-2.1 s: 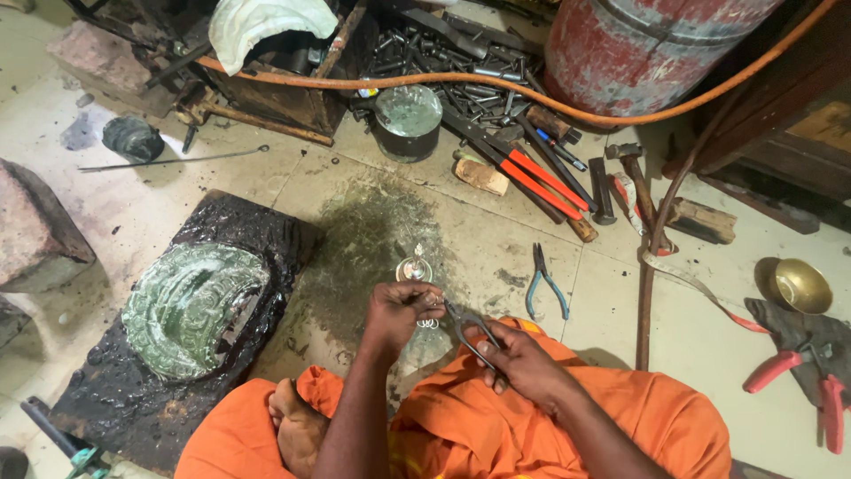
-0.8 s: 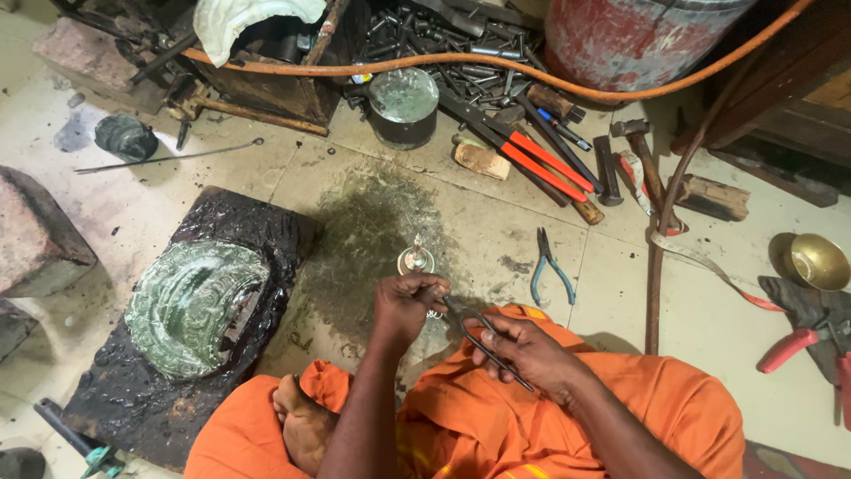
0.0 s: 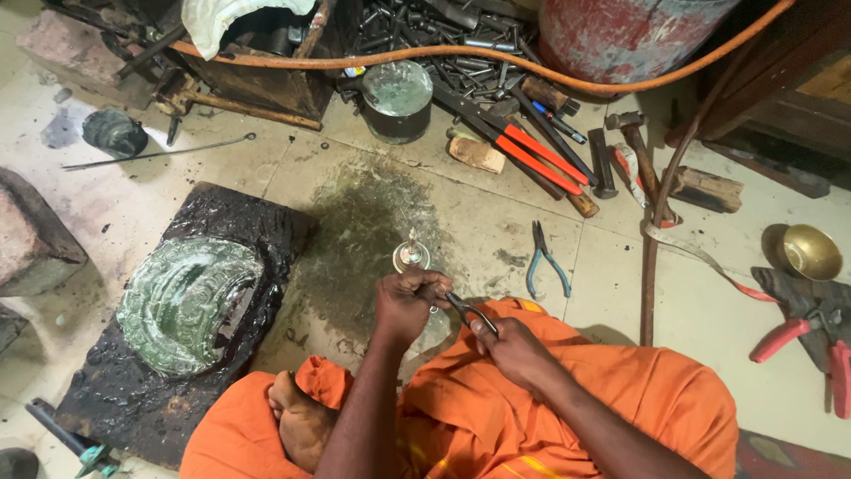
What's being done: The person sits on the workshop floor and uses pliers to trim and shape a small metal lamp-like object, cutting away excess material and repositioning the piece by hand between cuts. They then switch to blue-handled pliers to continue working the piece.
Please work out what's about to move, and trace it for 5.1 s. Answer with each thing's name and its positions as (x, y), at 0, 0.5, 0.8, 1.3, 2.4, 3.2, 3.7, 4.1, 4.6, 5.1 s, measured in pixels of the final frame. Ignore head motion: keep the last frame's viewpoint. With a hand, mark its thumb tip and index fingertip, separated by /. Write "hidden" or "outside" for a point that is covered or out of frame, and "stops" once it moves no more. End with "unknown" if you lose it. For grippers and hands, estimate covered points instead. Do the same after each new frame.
black metal pliers: (469, 311) (464, 309) (465, 308) (462, 305) (482, 275) hidden hidden hidden hidden hidden
small silver wire ring: (441, 291) (438, 289) (439, 288) (437, 288) (402, 256) hidden hidden hidden (412, 249) (416, 249)
left hand: (441, 282)/(447, 279) (436, 279)/(443, 276) (438, 279)/(444, 277) (436, 278)/(443, 276) (399, 246)/(396, 238) (415, 254)/(411, 244) (412, 260)/(408, 250) (413, 267)/(408, 249) (418, 269)/(413, 249) (422, 266)/(416, 249)
right hand: (472, 321)/(489, 352) (471, 326)/(476, 316) (465, 324)/(486, 315) (467, 321)/(490, 320) (498, 290)/(498, 271) (426, 248)/(421, 233) (429, 261)/(425, 247) (424, 264)/(421, 243) (428, 265)/(426, 251) (434, 265)/(433, 249)

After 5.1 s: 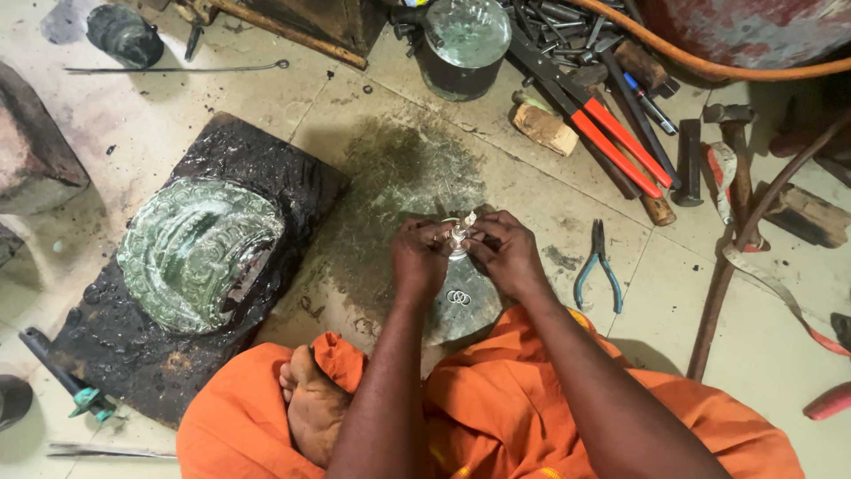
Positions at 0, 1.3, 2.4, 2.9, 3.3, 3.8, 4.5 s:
blue-handled pliers: (598, 262) (599, 251) (508, 231) (500, 235) stops
left hand: (455, 244)/(451, 224) (459, 241)/(448, 209) (435, 248)/(444, 229) (436, 247)/(443, 228) (439, 239)/(444, 225) stops
right hand: (468, 245)/(470, 228) (579, 246)/(608, 256) (494, 274)/(498, 241) (486, 281)/(492, 245) (488, 279)/(496, 250) (492, 275)/(497, 249) (492, 274)/(502, 249)

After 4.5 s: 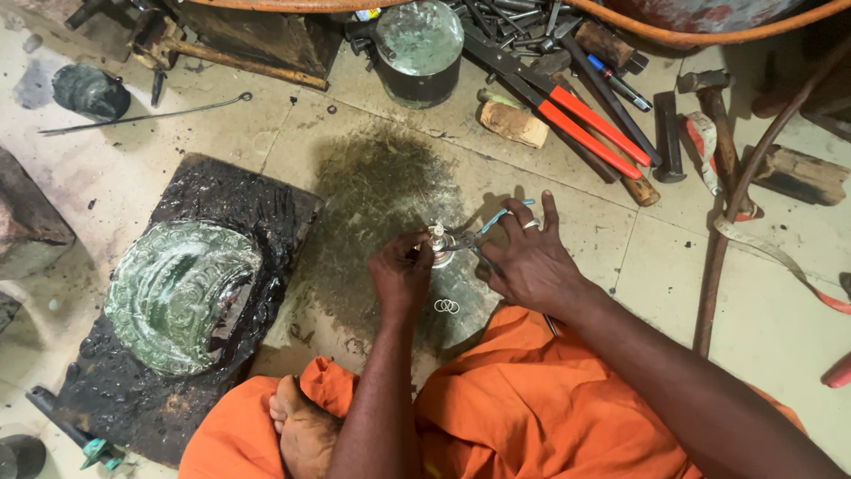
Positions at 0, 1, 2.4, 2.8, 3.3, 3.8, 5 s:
blue-handled pliers: (481, 236) (479, 240) (476, 240) (476, 240) (476, 240) (475, 243) (538, 226)
right hand: (480, 276)/(488, 250) (482, 279)/(484, 252) (488, 265)/(488, 248) (488, 267)/(489, 248) (487, 268)/(488, 250) (488, 266)/(489, 251) (537, 244)/(547, 229)

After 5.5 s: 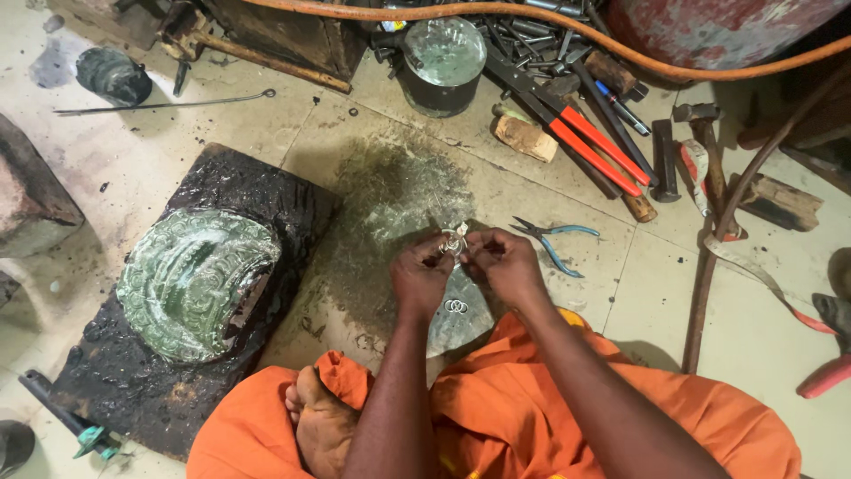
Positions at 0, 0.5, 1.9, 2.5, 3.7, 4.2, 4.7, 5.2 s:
left hand: (451, 253)/(447, 234) (445, 258)/(437, 235) (440, 251)/(440, 235) (409, 235)/(384, 210) (491, 270)/(473, 263) (497, 282)/(474, 264) (500, 281)/(476, 266) (501, 275)/(474, 262)
right hand: (472, 249)/(466, 239) (463, 249)/(461, 238) (464, 251)/(464, 240) (510, 268)/(499, 256) (496, 284)/(497, 272) (501, 282)/(494, 272) (507, 277)/(500, 262) (509, 276)/(504, 266)

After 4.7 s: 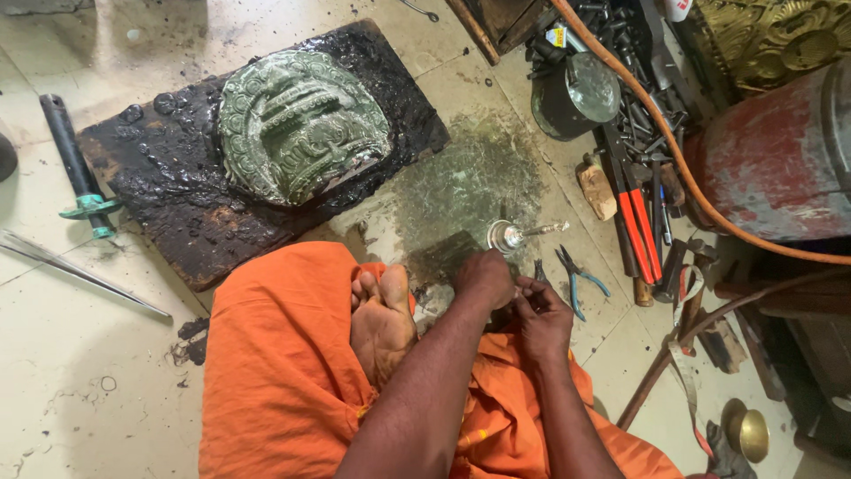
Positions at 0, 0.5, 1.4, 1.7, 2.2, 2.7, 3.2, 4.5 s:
black metal pliers: (541, 277) (541, 277) (541, 277) (541, 277) (541, 277) (541, 277) (545, 291) (571, 304)
bunch of small silver rings: hidden hidden (507, 293) (504, 290) (497, 286) (485, 281) (484, 288) (439, 330)
left hand: (515, 290)/(496, 268) (516, 287)/(494, 265) (508, 285)/(491, 270) (500, 281)/(503, 279) (503, 276)/(498, 277) (493, 275)/(488, 276) (486, 276)/(487, 280) (472, 277)/(475, 273)
right hand: (517, 291)/(518, 276) (518, 291)/(517, 281) (511, 293)/(510, 286) (511, 288)/(508, 280) (507, 282)/(504, 275) (571, 306)/(570, 301) (508, 306)/(523, 288) (513, 302)/(508, 302)

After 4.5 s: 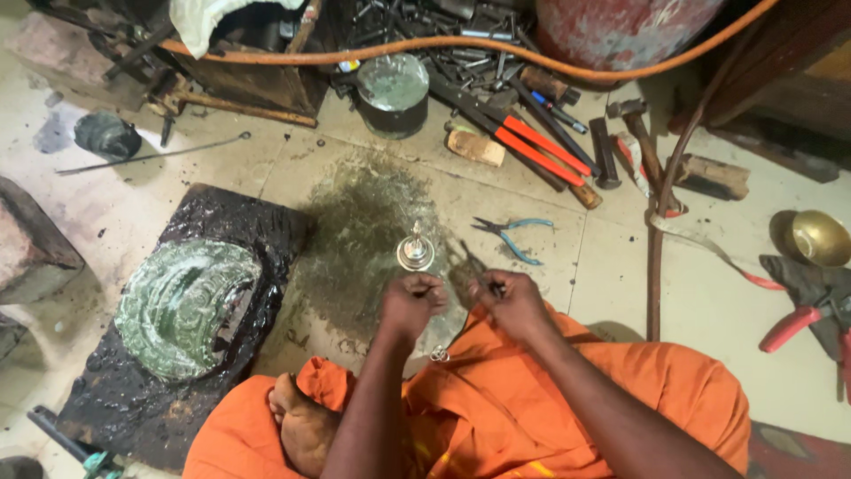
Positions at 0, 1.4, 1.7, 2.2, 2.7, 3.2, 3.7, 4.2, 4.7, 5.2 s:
black metal pliers: (484, 277) (492, 255) (494, 250) (495, 255) (486, 312) (482, 312) (479, 305) stops
small silver wire ring: hidden (461, 285) (466, 285) (460, 288) (445, 274) (447, 272) (454, 272) (454, 274) (452, 278) (447, 271)
left hand: (436, 291)/(437, 286) (450, 283)/(455, 280) (456, 285)/(460, 282) (451, 284)/(454, 282) (438, 275)/(437, 272) (442, 273)/(439, 269) (445, 277)/(445, 270) (447, 278)/(449, 272) (448, 279)/(450, 272) (441, 276)/(443, 271)
right hand: (475, 290)/(474, 292) (475, 289)/(480, 276) (477, 286)/(482, 271) (486, 279)/(482, 275) (500, 318)/(485, 313) (489, 324)/(475, 312) (489, 323)/(480, 318) (482, 319)/(485, 329) (485, 323)/(484, 326) (472, 316)/(482, 347)

